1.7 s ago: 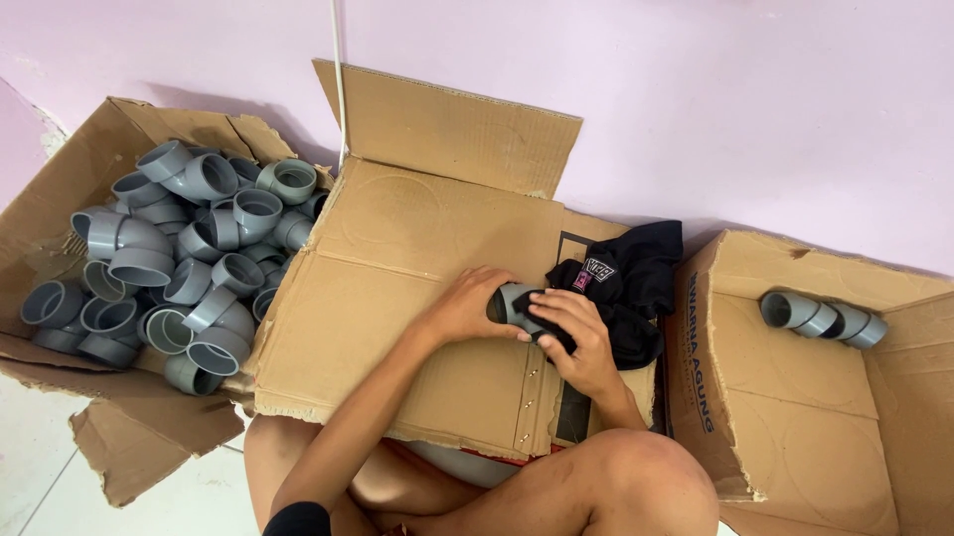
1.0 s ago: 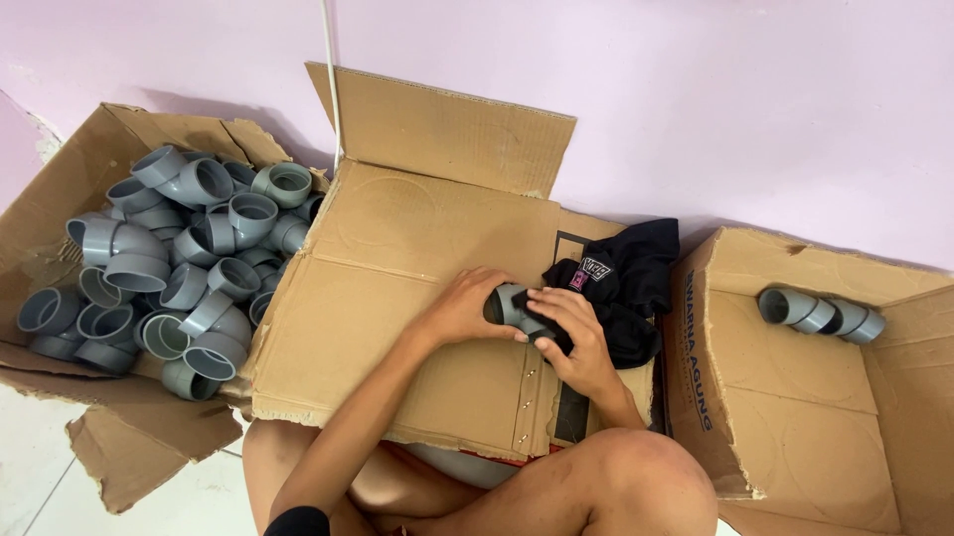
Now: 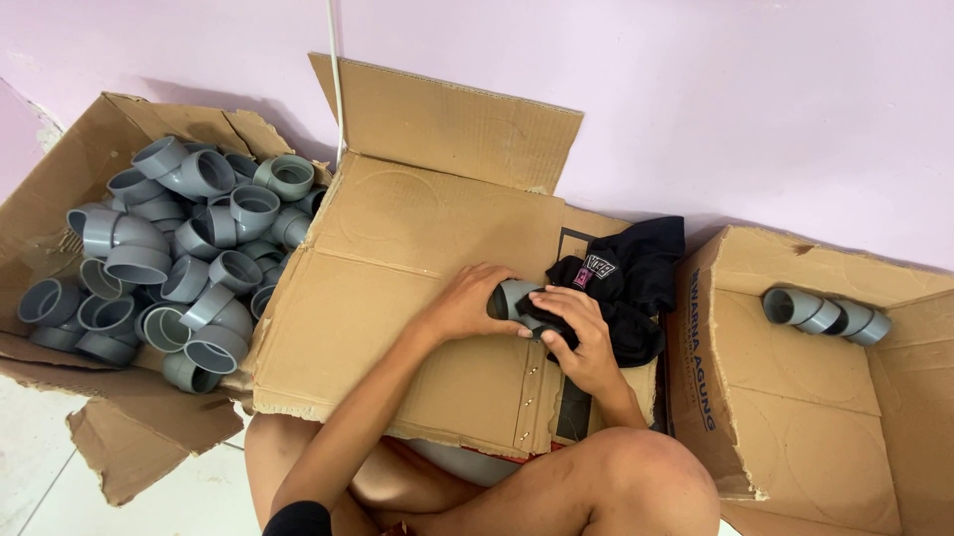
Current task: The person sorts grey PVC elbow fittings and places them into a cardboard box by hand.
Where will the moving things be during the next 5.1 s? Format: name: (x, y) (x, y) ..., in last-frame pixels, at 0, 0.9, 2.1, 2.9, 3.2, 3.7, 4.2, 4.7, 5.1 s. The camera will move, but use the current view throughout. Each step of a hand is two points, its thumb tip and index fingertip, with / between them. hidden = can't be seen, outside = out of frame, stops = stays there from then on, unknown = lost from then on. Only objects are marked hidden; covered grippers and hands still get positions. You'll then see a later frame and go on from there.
right hand: (542, 334)/(532, 303) (552, 311)/(539, 286) (546, 343)/(538, 329) (532, 346)/(529, 329) (561, 317)/(548, 313) (531, 341)/(528, 314) (547, 327)/(540, 303) (556, 308)/(545, 288) (537, 351)/(527, 318)

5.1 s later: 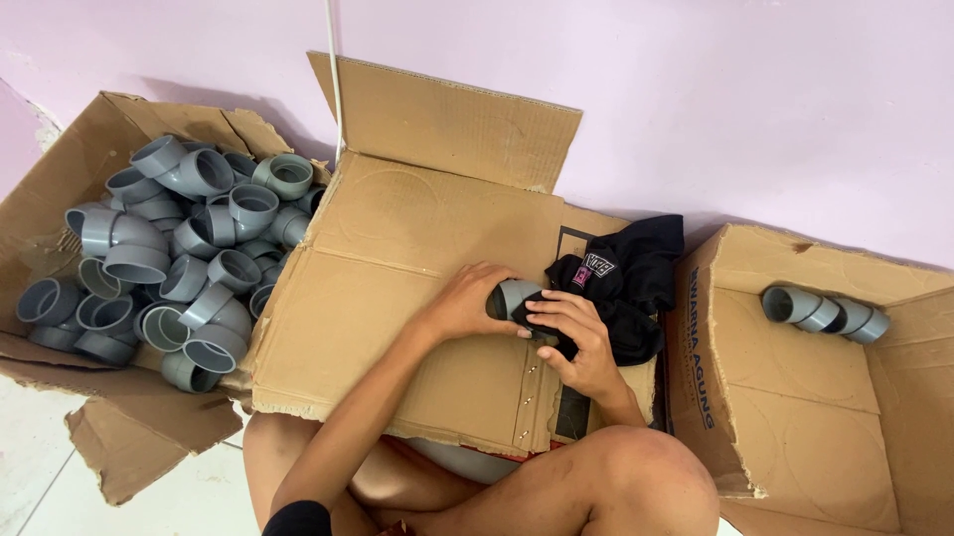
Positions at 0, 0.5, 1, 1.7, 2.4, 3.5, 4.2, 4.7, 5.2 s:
grey PVC elbow fitting: (520, 301) (519, 303) (522, 303) (521, 304) (521, 304) (528, 315) (530, 328) stops
left hand: (524, 335)/(522, 282) (525, 338)/(521, 281) (525, 336)/(521, 281) (526, 334)/(521, 281) (525, 338)/(521, 282) (525, 350)/(530, 289) (531, 360)/(535, 303) stops
right hand: (536, 351)/(526, 318) (547, 321)/(538, 291) (555, 313)/(546, 285) (551, 320)/(541, 286) (551, 325)/(543, 294) (558, 307)/(548, 295) (549, 342)/(527, 316) (557, 322)/(528, 309) (553, 337)/(529, 332)

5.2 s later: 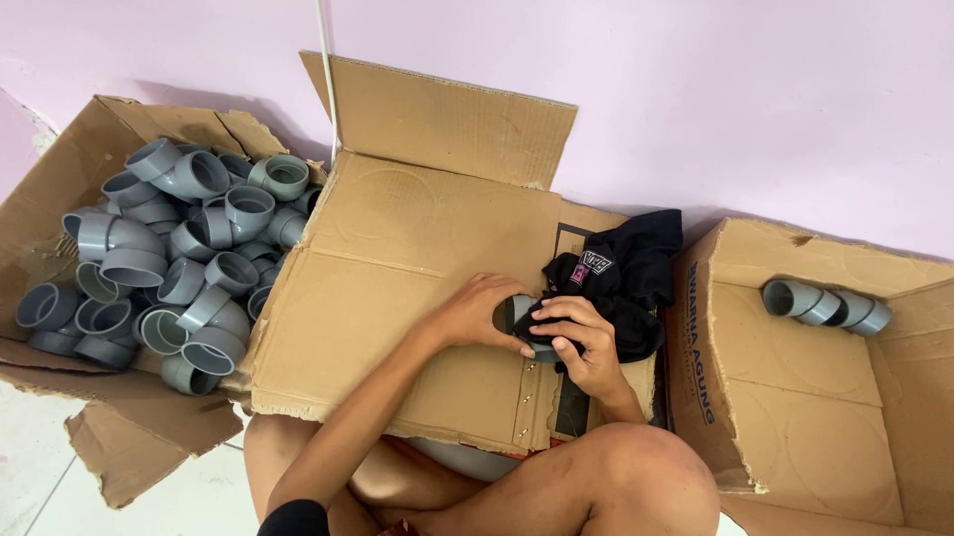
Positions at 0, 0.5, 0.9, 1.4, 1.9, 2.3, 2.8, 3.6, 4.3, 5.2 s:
left hand: (532, 359)/(534, 300) (530, 356)/(529, 302) (532, 356)/(533, 300) (533, 355)/(534, 297) (524, 341)/(528, 290) stops
right hand: (553, 336)/(529, 330) (557, 318)/(536, 296) (560, 336)/(533, 319) (561, 321)/(535, 303) (548, 336)/(533, 318) (569, 313)/(553, 307) (560, 324)/(541, 317) (562, 321)/(543, 320) (568, 325)/(549, 323) (595, 301)/(570, 319)

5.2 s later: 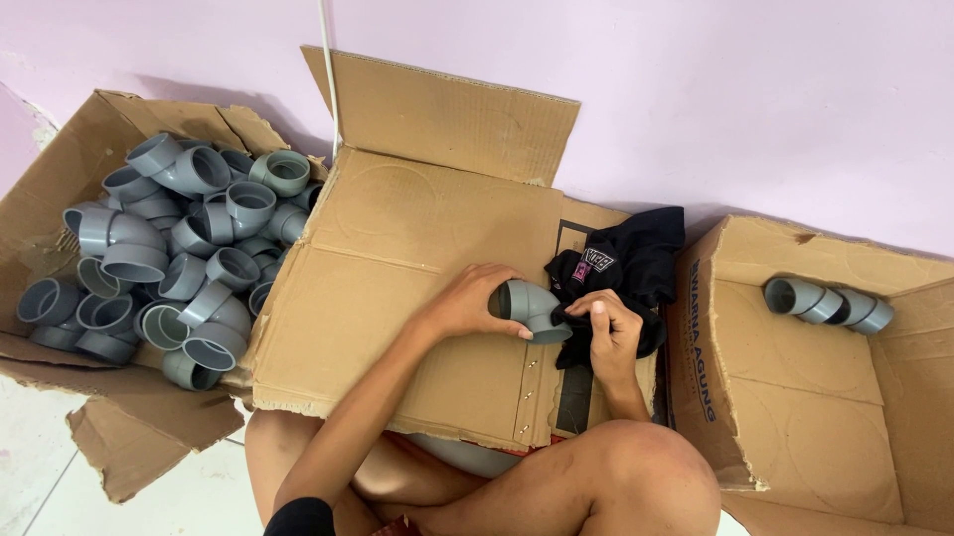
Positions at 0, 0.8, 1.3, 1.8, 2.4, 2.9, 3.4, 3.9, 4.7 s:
right hand: (596, 298)/(571, 316) (599, 292)/(574, 318) (597, 291)/(574, 317) (594, 292)/(575, 319) (595, 292)/(576, 319) (595, 291)/(576, 318) (595, 291)/(576, 319) (596, 292)/(575, 319) (591, 321)/(567, 319)

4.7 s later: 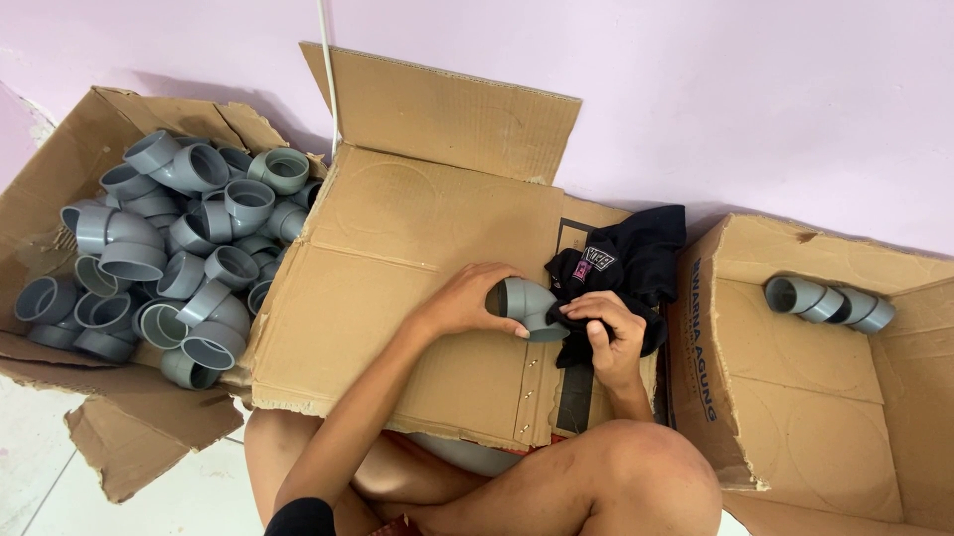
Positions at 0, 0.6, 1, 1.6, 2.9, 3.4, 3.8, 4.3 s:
right hand: (591, 320)/(567, 317) (576, 309)/(551, 299) (574, 318)/(552, 311) (582, 303)/(559, 303) (557, 319)/(542, 287) (581, 305)/(558, 299) (580, 304)/(554, 293) (565, 319)/(544, 288)

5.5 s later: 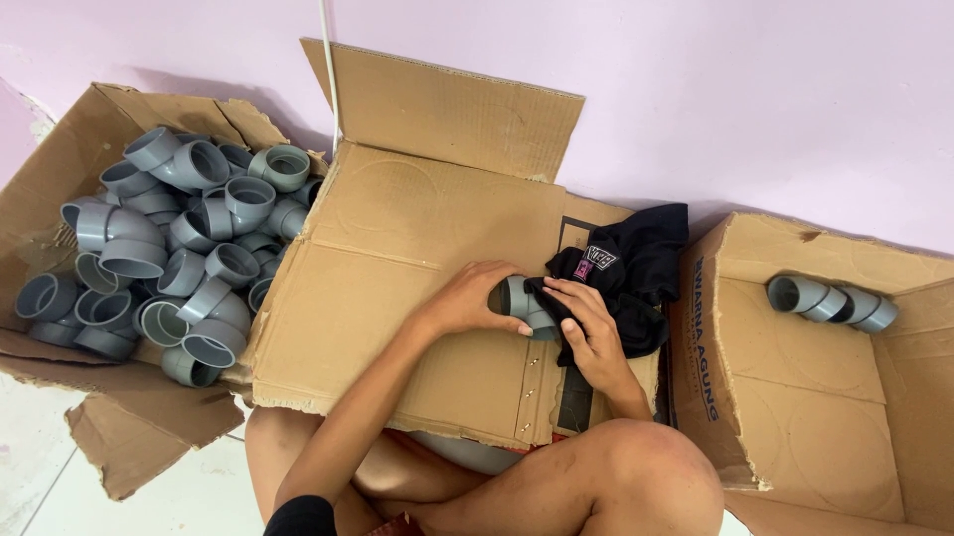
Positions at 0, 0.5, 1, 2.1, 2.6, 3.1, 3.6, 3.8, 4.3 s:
right hand: (564, 318)/(544, 291) (556, 352)/(525, 330) (567, 332)/(544, 301) (566, 314)/(544, 285) (547, 348)/(527, 302) (570, 310)/(548, 283) (575, 319)/(554, 303) (561, 339)/(545, 311) (554, 328)/(539, 298)

